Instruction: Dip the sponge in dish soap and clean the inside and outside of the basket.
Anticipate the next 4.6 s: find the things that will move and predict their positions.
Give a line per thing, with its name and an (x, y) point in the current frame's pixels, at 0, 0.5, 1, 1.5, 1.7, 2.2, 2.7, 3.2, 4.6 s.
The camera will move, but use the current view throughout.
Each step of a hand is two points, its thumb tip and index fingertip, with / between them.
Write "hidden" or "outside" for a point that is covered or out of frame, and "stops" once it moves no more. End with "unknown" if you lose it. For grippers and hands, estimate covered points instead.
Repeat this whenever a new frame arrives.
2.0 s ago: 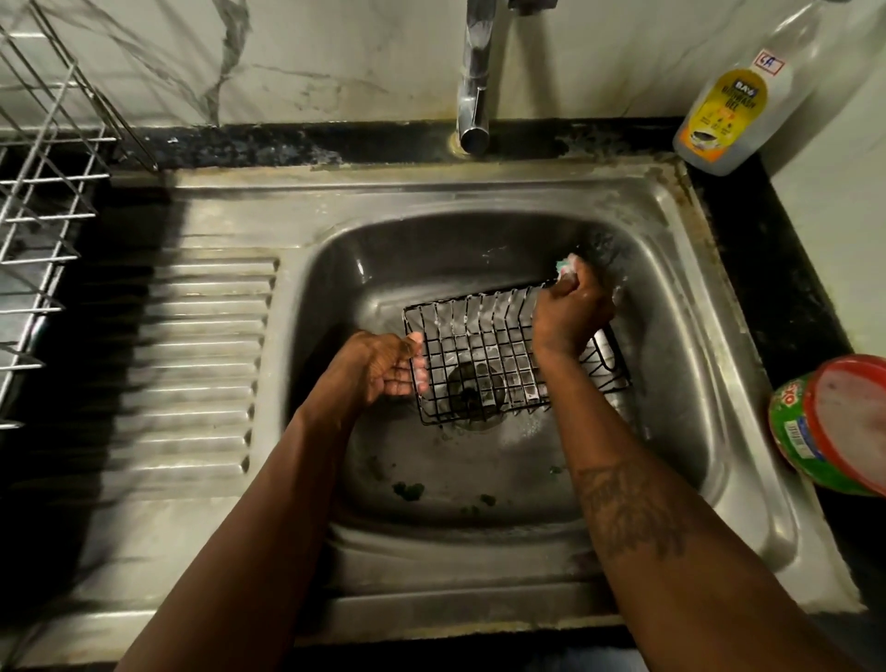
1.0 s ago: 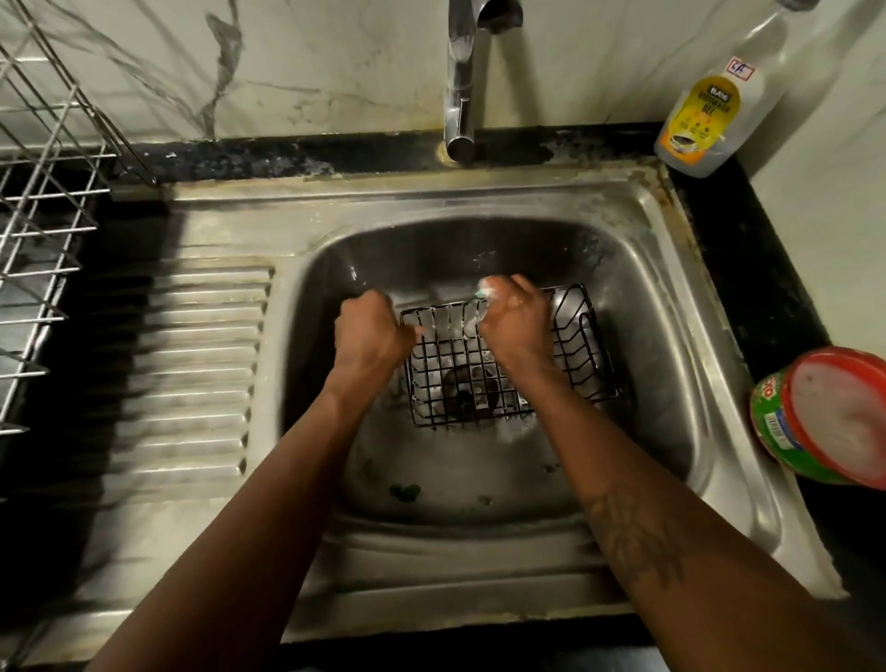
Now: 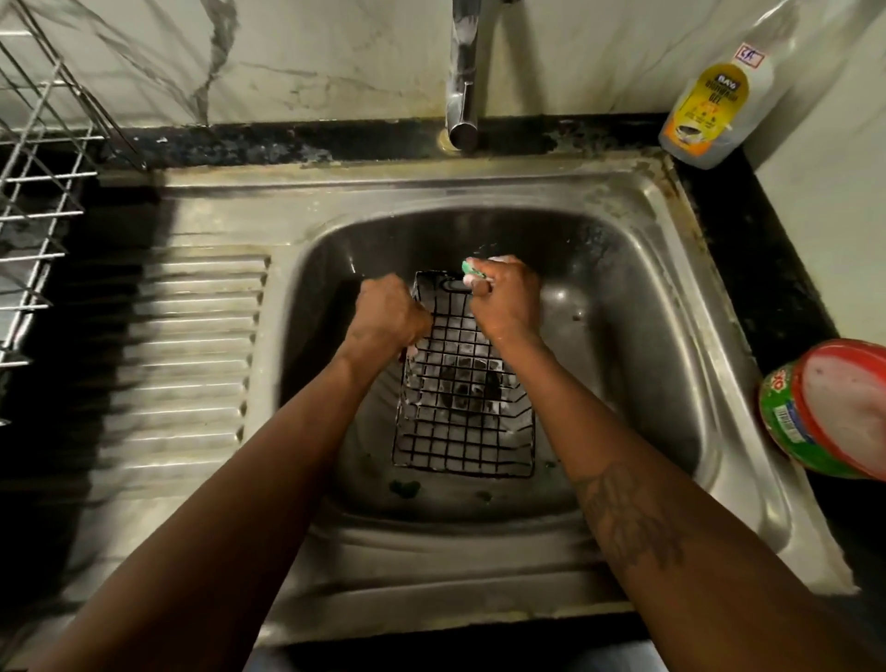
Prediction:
black wire basket: (467, 377) (486, 380) (495, 373) (498, 374) (500, 368) (495, 362) (498, 363) stops
soapy green sponge: (473, 272) (496, 270) (478, 278) (482, 288) (437, 300) (469, 281) (428, 274) (421, 285) (488, 282)
left hand: (418, 313)/(407, 325) (413, 339)/(414, 344) (417, 338)/(418, 344) (422, 337)/(425, 342) (427, 331)/(423, 338) (421, 331)/(421, 337) (425, 330)/(419, 334) (428, 327)/(420, 331) (416, 337)/(422, 343)
right hand: (477, 286)/(469, 266) (498, 283)/(492, 266) (475, 293)/(475, 277) (478, 303)/(473, 295) (438, 303)/(431, 303) (457, 289)/(459, 279) (444, 278)/(435, 267) (419, 290)/(419, 288) (482, 280)/(480, 282)

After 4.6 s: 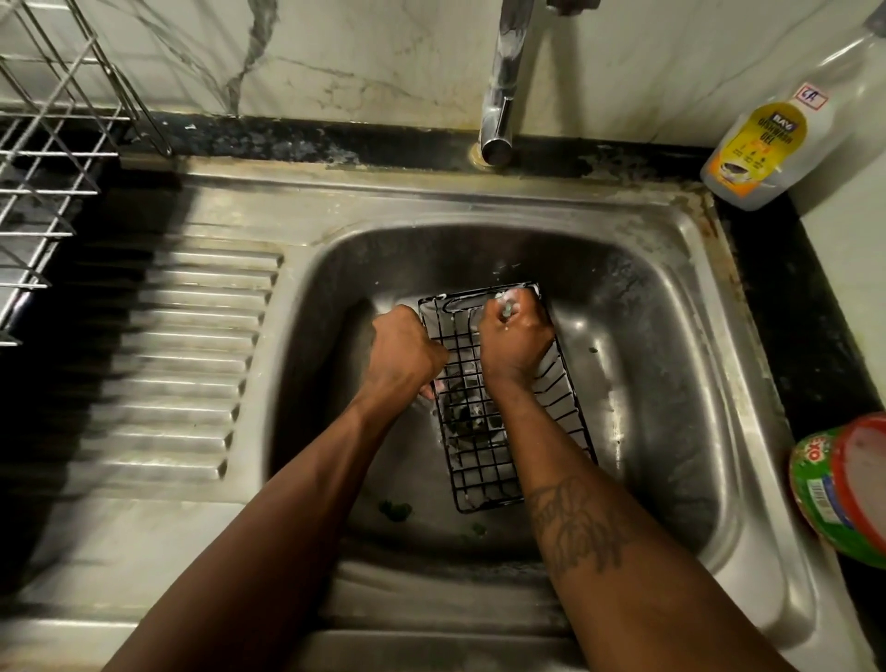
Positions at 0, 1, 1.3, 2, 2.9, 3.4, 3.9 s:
black wire basket: (507, 396) (514, 396) (505, 391) (492, 393) (487, 397) (489, 399) hidden
soapy green sponge: (507, 303) (508, 318) (469, 341) (467, 409) (450, 347) (479, 456) (481, 460)
right hand: (500, 301)/(498, 302) (505, 317)/(509, 317) (474, 358)/(466, 354) (456, 423)/(453, 422) (454, 367)/(444, 360) (485, 457)/(483, 455) (496, 486)/(492, 472)

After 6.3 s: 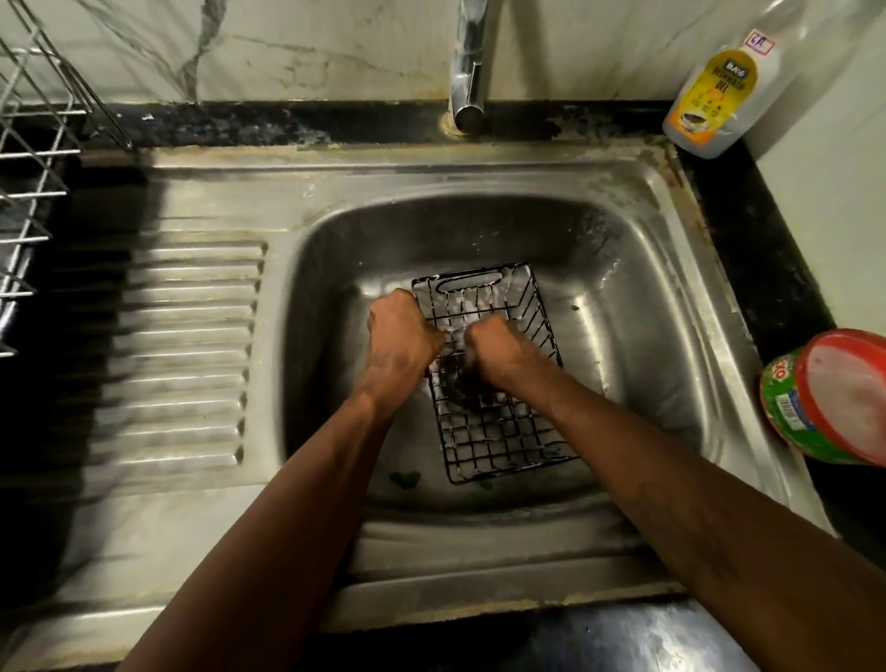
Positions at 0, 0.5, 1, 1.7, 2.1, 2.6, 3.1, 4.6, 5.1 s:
black wire basket: (493, 373) (498, 353) (510, 351) (522, 354) (530, 344) (521, 294) (427, 340) (454, 303) (444, 306)
soapy green sponge: (468, 349) (512, 327) (543, 317) (622, 308) (613, 257) (558, 228) (453, 224) (416, 293) (441, 273)
left hand: (423, 334)/(422, 337) (466, 305)/(456, 318) (531, 258)/(538, 283) (610, 286)/(618, 304) (587, 196)/(578, 273) (500, 258)/(503, 311) (388, 305)/(407, 343) (402, 311)/(419, 337) (380, 318)/(398, 348)
right hand: (476, 356)/(473, 352) (504, 328)/(498, 333) (543, 311)/(530, 323) (616, 303)/(605, 296) (623, 243)/(601, 252) (555, 236)/(539, 215) (473, 241)/(445, 225) (434, 289)/(419, 309) (469, 267)/(437, 265)

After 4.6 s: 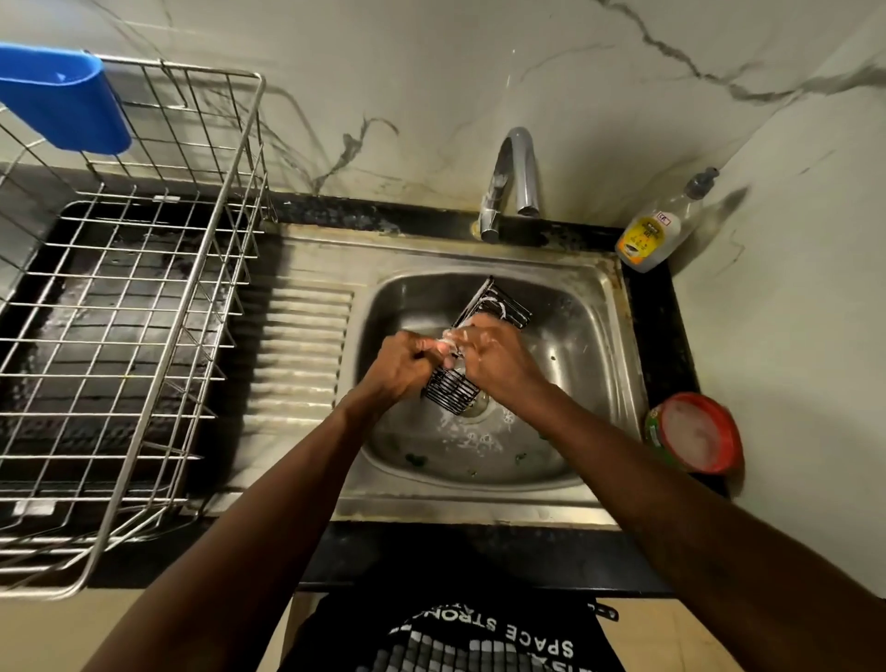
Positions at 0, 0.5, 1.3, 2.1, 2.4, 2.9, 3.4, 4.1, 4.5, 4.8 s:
black wire basket: (468, 349) (462, 350) (474, 354) (460, 341) (458, 340) (477, 348) (474, 365) (468, 351) (466, 356) (482, 367)
soapy green sponge: (450, 342) (463, 332) (489, 306) (500, 322) (490, 340) (512, 312) (494, 301) (499, 314) (483, 331) (470, 326)
left hand: (438, 349)/(447, 365) (425, 351)/(434, 370) (441, 346)/(446, 370) (430, 345)/(439, 338) (437, 299)/(436, 323) (471, 287)/(447, 322) (477, 294)/(447, 328) (460, 289)/(431, 333) (437, 305)/(418, 353) (431, 307)/(432, 355)
right hand: (460, 342)/(450, 351) (479, 331)/(462, 327) (508, 307)/(491, 299) (511, 334)/(497, 318) (501, 336)/(487, 327) (529, 320)/(519, 315) (508, 295)/(495, 291) (513, 314)/(502, 306) (504, 322)/(495, 314) (480, 330)/(473, 321)

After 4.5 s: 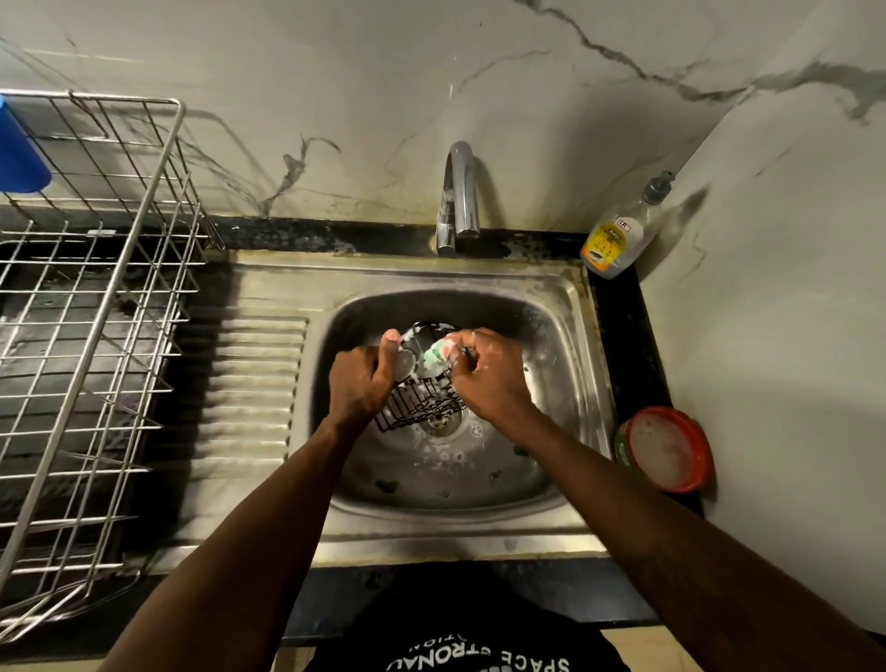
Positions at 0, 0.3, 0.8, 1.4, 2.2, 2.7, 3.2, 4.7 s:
black wire basket: (422, 382) (440, 393) (464, 426) (455, 382) (446, 378) (445, 382) (457, 376) (444, 403)
soapy green sponge: (438, 356) (426, 350) (476, 386) (474, 362) (456, 343) (471, 329) (399, 378) (400, 380)
left hand: (388, 332)/(372, 383) (384, 333)/(387, 383) (405, 498)/(401, 475) (412, 435)/(414, 439) (372, 346)/(389, 393) (370, 352)/(390, 393) (371, 355)/(390, 398) (375, 359)/(372, 403)
right hand: (458, 346)/(449, 338) (437, 354)/(430, 344) (485, 397)/(484, 379) (486, 375)/(485, 353) (464, 355)/(458, 352) (464, 351)/(453, 344) (413, 394)/(396, 387) (416, 384)/(398, 380)

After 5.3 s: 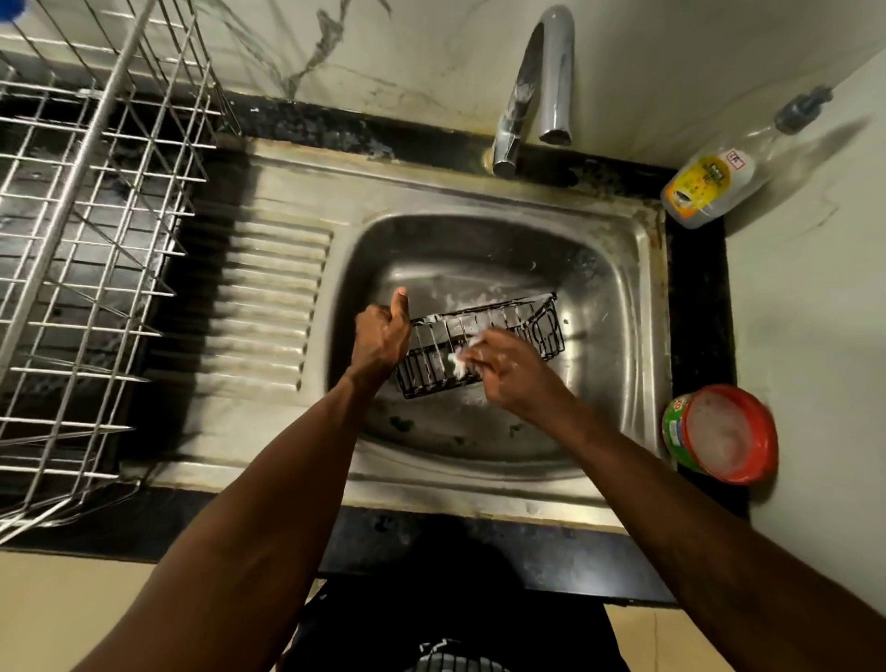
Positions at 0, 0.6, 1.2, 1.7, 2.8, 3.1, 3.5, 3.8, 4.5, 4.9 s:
black wire basket: (478, 345) (476, 346) (459, 343) (462, 341) (460, 341) (460, 343) (473, 335) (480, 324) (483, 302) (477, 309)
soapy green sponge: (462, 360) (501, 350) (501, 355) (515, 290) (521, 299) (521, 310) (544, 296) (522, 271) (464, 270) (488, 249)
left hand: (404, 289)/(397, 339) (401, 288)/(395, 340) (479, 284)/(455, 325) (480, 282)/(461, 322) (482, 281)/(461, 321) (484, 284)/(460, 325) (482, 278)/(463, 318) (452, 264)/(447, 315) (435, 253)/(449, 295) (430, 273)/(442, 310)
right hand: (483, 347)/(463, 346) (520, 347)/(503, 345) (517, 344)/(499, 341) (534, 293)/(518, 294) (534, 307)/(524, 300) (531, 317)/(519, 310) (564, 303)/(554, 285) (530, 273)/(516, 257) (484, 270)/(465, 268) (516, 259)/(496, 249)

